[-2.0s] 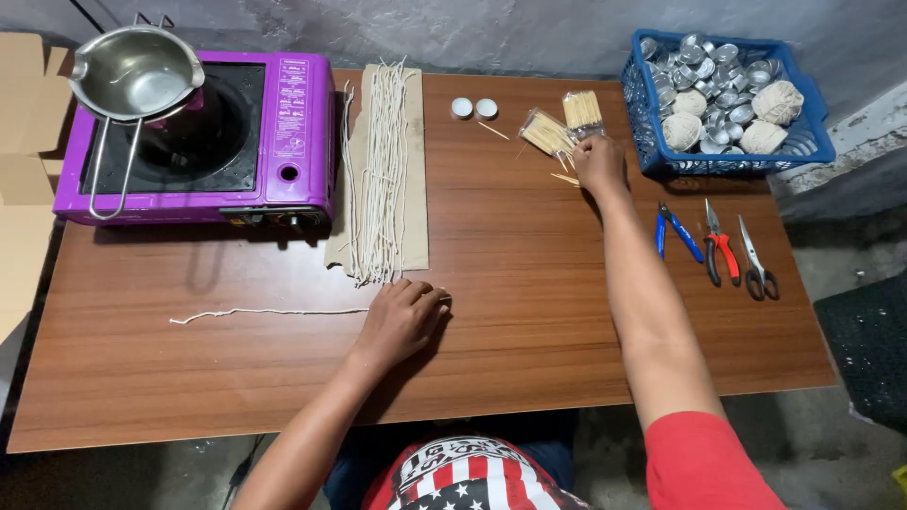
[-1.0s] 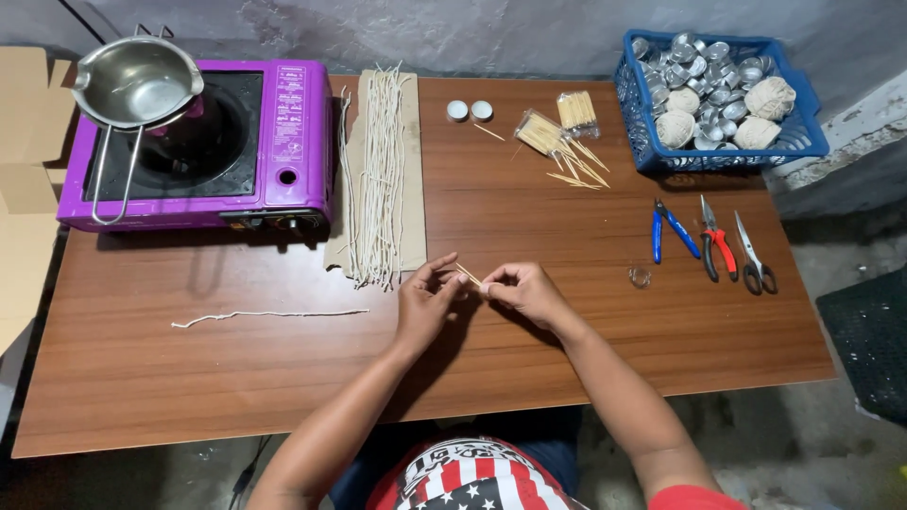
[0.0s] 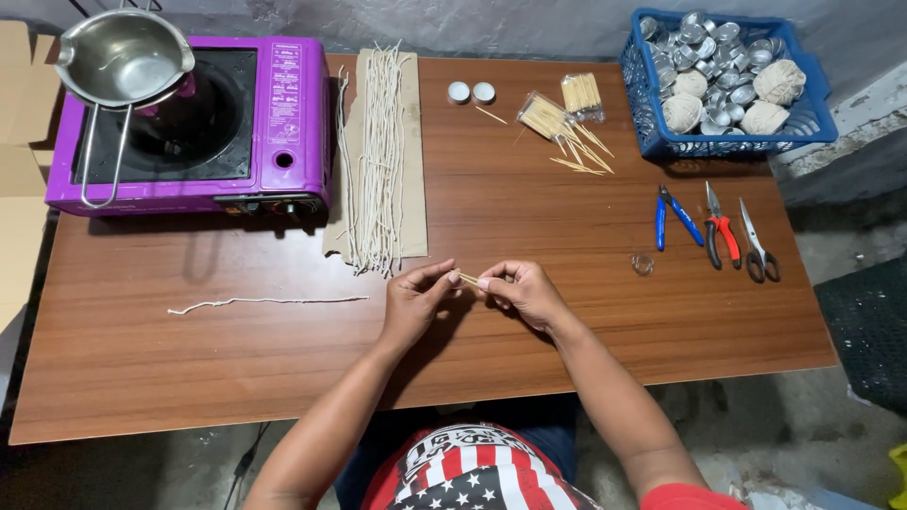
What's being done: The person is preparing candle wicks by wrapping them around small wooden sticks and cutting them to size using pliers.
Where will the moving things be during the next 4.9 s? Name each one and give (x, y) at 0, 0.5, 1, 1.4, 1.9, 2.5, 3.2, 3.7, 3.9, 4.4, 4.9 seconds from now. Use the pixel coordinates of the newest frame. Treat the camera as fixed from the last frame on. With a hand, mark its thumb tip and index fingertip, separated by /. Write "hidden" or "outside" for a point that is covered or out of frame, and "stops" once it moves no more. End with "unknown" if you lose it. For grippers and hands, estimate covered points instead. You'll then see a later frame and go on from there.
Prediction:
pair of wooden toothpicks: (469, 279) (469, 280) (468, 280) (470, 282) (470, 282) (468, 282) (448, 270) (456, 264) (459, 262) stops
left hand: (456, 276)/(452, 260) (461, 280)/(455, 262) (456, 275)/(450, 263) (458, 281)/(454, 267) (458, 279)/(454, 265) (452, 287)/(456, 280) (443, 276)/(442, 271) (452, 270)/(452, 265) (455, 269)/(455, 264) stops
right hand: (479, 286)/(477, 277) (480, 291)/(477, 281) (481, 291)/(477, 284) (482, 293)/(479, 284) (483, 294)/(479, 281) (478, 293)/(474, 286) (612, 232)/(614, 221) (593, 227)/(596, 222) (594, 235)/(596, 216) (552, 244)/(544, 233) (483, 274)/(482, 262)

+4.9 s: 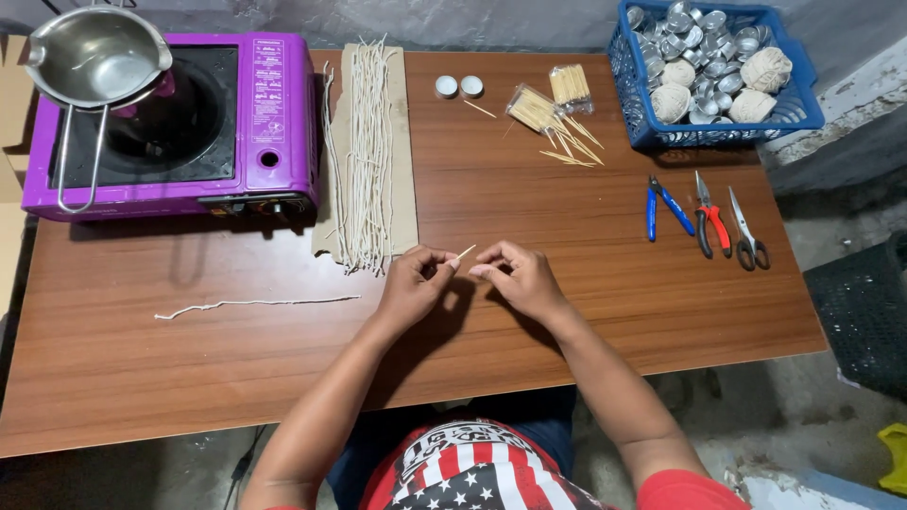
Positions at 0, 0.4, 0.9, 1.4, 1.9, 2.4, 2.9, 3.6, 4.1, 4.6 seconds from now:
pair of wooden toothpicks: (458, 258) (464, 260) (464, 264) (465, 267) (463, 267) (463, 270) (464, 275) (467, 296) (457, 285) (456, 269)
left hand: (452, 266)/(455, 259) (459, 270)/(461, 262) (459, 270)/(461, 262) (458, 273)/(460, 265) (456, 272)/(459, 266) (456, 275)/(459, 268) (457, 280)/(460, 275) (462, 300)/(465, 296) (459, 291)/(457, 287) (450, 274)/(455, 270)
right hand: (477, 270)/(476, 258) (481, 262)/(484, 260) (468, 280)/(467, 274) (456, 284)/(462, 275) (461, 278)/(460, 271) (463, 280)/(462, 274) (460, 286)/(460, 276) (473, 290)/(479, 288) (463, 285)/(471, 286) (458, 280)/(454, 275)

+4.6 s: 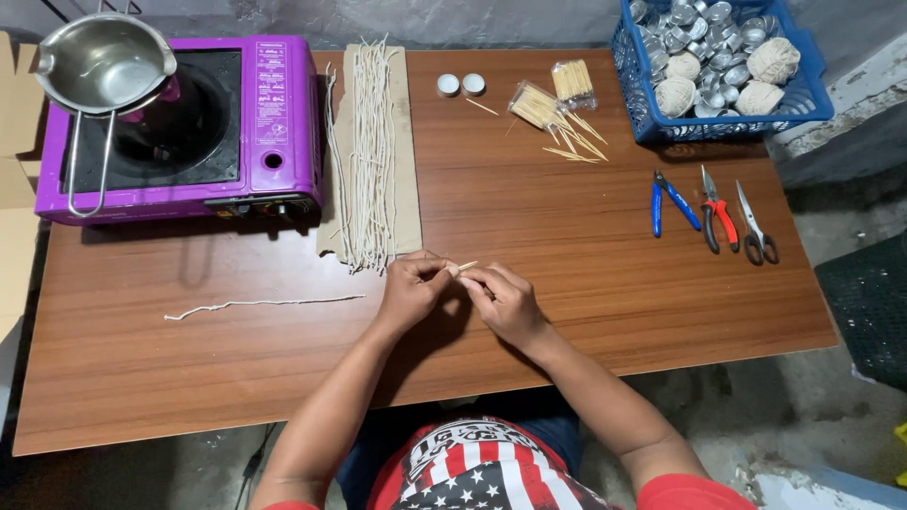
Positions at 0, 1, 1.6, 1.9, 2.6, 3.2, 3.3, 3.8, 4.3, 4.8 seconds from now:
pair of wooden toothpicks: (459, 268) (464, 292) (463, 270) (466, 288) (463, 274) (468, 272) (468, 272) (470, 275) stops
left hand: (453, 273)/(458, 268) (463, 298)/(465, 291) (455, 276)/(462, 269) (462, 296)/(469, 289) (453, 280)/(458, 277) (459, 277)/(465, 268) (460, 278)/(467, 267) (465, 280)/(470, 272) stops
right hand: (461, 278)/(456, 273) (471, 292)/(478, 289) (469, 280)/(466, 275) (472, 284)/(469, 284) (468, 285)/(471, 284) (473, 282)/(470, 277) (476, 290)/(476, 279) (475, 277)/(471, 274) stops

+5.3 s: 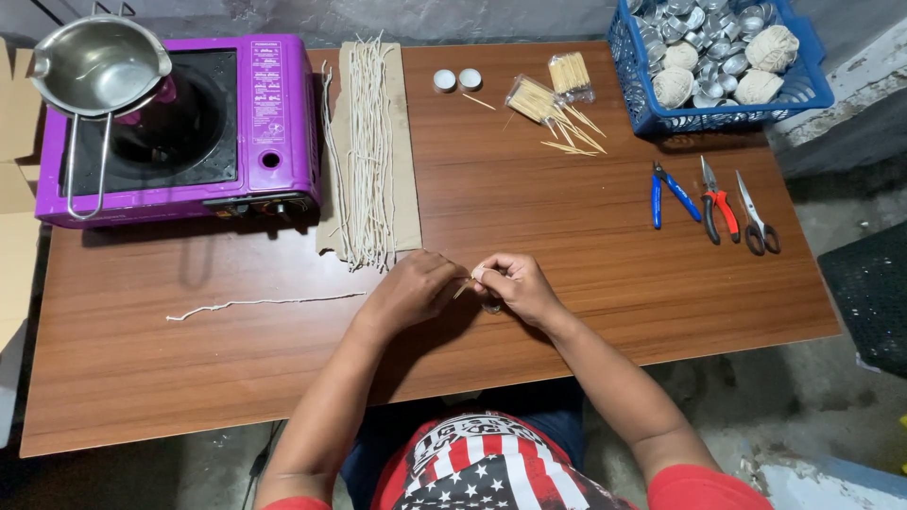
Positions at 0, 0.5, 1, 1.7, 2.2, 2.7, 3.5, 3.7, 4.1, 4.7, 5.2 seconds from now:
pair of wooden toothpicks: (466, 285) (468, 285) (474, 269) (475, 268) (476, 267) (467, 261) (467, 254) stops
small coil of thin wire: (492, 303) (492, 303) (492, 303) hidden hidden (502, 277) (513, 262) (508, 248) (504, 246) (504, 250) (487, 259)
blue-handled wire cutters: (666, 190) (666, 190) (666, 190) (666, 190) (666, 190) (668, 190) (627, 207) (589, 233) (494, 292) stops
left hand: (462, 280)/(464, 277) (464, 282)/(463, 277) (469, 279)/(467, 276) (472, 275)/(471, 271) (471, 277)/(474, 276) (466, 267)/(468, 266) (471, 260)/(471, 262) (469, 253)/(469, 252) stops
right hand: (475, 277)/(468, 277) (476, 280)/(469, 279) (477, 270)/(469, 270) (480, 270)/(473, 267) (484, 271)/(476, 260) (638, 201)/(677, 180) (638, 209)/(619, 195) (607, 235)/(567, 218) (503, 287)/(478, 284) stops

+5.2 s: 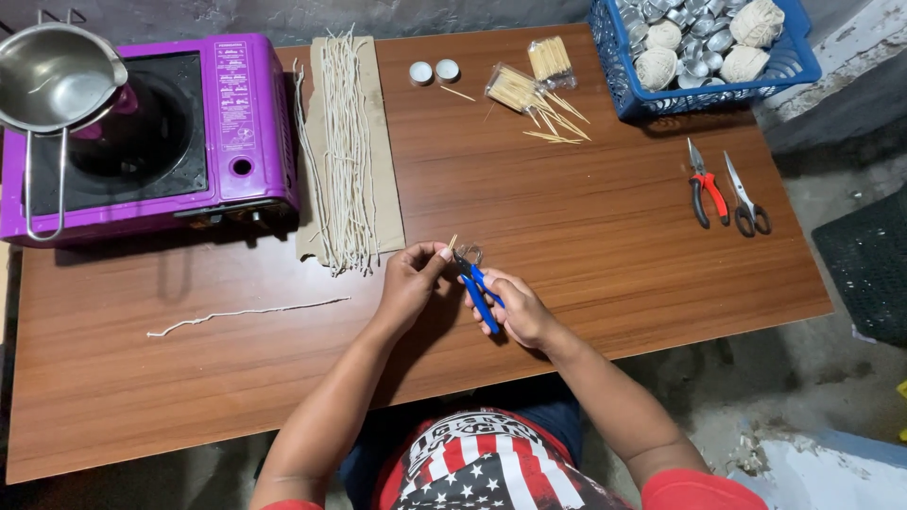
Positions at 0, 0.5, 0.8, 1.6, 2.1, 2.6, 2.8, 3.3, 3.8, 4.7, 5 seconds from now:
pair of wooden toothpicks: (451, 248) (444, 248) (447, 248) (448, 252) (458, 264) stops
small coil of thin wire: (471, 256) (476, 252) (476, 252) (477, 249) (523, 237) (571, 224) stops
blue-handled wire cutters: (476, 288) (542, 254) (623, 191) (625, 201) stops
left hand: (453, 255)/(452, 251) (445, 254)/(446, 252) (449, 255)/(450, 253) (447, 260)/(451, 257) (453, 271)/(456, 269) (453, 276)/(452, 265) (453, 272)/(449, 263) (442, 267)/(442, 265) (444, 263)/(446, 262) (452, 267)/(455, 266) (448, 270)/(454, 269)
right hand: (484, 279)/(462, 278) (553, 259)/(536, 240) (619, 205)/(640, 176) (473, 265)/(471, 234) (529, 237)/(525, 221) (472, 260)/(465, 258) (470, 256)/(463, 254) stops

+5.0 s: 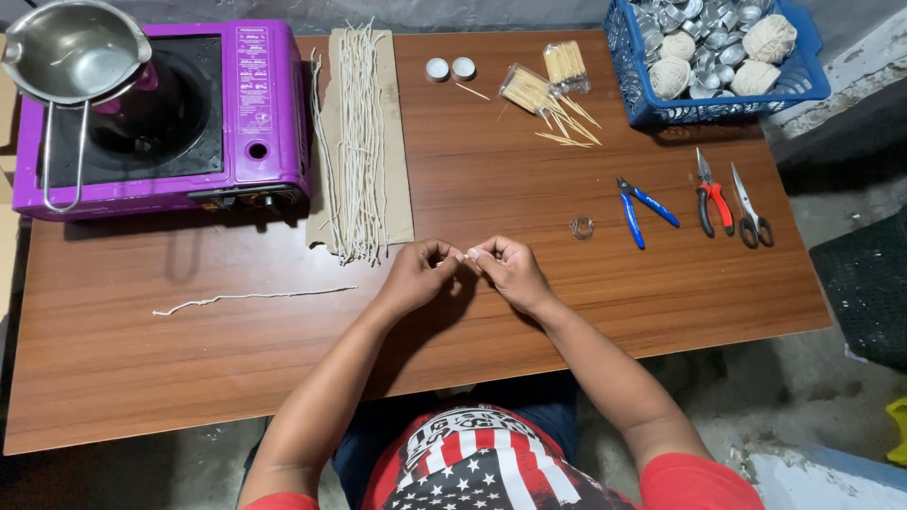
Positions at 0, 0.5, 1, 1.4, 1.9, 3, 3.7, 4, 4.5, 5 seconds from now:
red and black needle-nose pliers: (710, 191) (710, 191) (710, 191) (710, 191) (711, 190) (506, 295) (498, 288) stops
left hand: (458, 265)/(464, 264) (459, 257)/(464, 258) (461, 260)/(465, 258) (445, 258)/(452, 254) (458, 258)/(454, 244) (460, 262)/(454, 237) (459, 259)/(450, 240) stops
right hand: (474, 256)/(470, 254) (477, 254)/(472, 252) (477, 253)/(471, 251) (639, 184)/(638, 181) (705, 195)/(726, 198) (503, 320)/(508, 329) (497, 314)/(503, 314) stops

